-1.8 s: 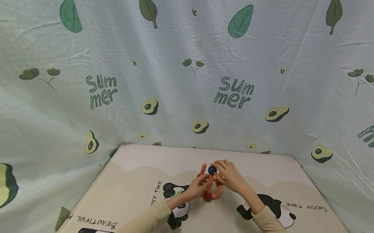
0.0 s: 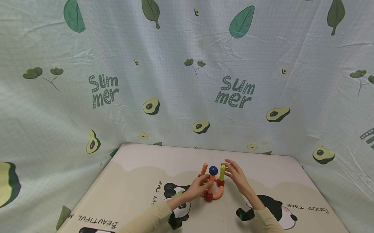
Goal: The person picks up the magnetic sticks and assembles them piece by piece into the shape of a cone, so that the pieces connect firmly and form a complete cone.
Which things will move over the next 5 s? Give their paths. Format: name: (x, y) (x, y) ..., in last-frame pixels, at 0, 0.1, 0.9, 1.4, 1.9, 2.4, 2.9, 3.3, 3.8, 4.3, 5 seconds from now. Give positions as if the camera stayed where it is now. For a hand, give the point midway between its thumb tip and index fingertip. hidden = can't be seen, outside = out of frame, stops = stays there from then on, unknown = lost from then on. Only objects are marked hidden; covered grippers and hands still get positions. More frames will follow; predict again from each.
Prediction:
right hand: (223, 162) (224, 163) (221, 169) (221, 169) (219, 171) (217, 172) (216, 173) stops

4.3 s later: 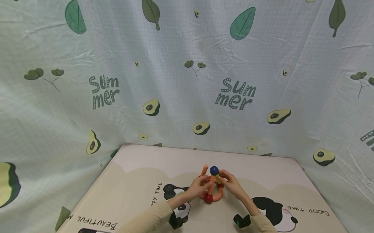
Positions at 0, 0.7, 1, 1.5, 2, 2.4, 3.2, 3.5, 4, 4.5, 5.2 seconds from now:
left hand: (211, 181) (208, 181) (205, 179) (198, 171) (201, 169) (203, 168) (203, 168) (204, 169) (205, 171) stops

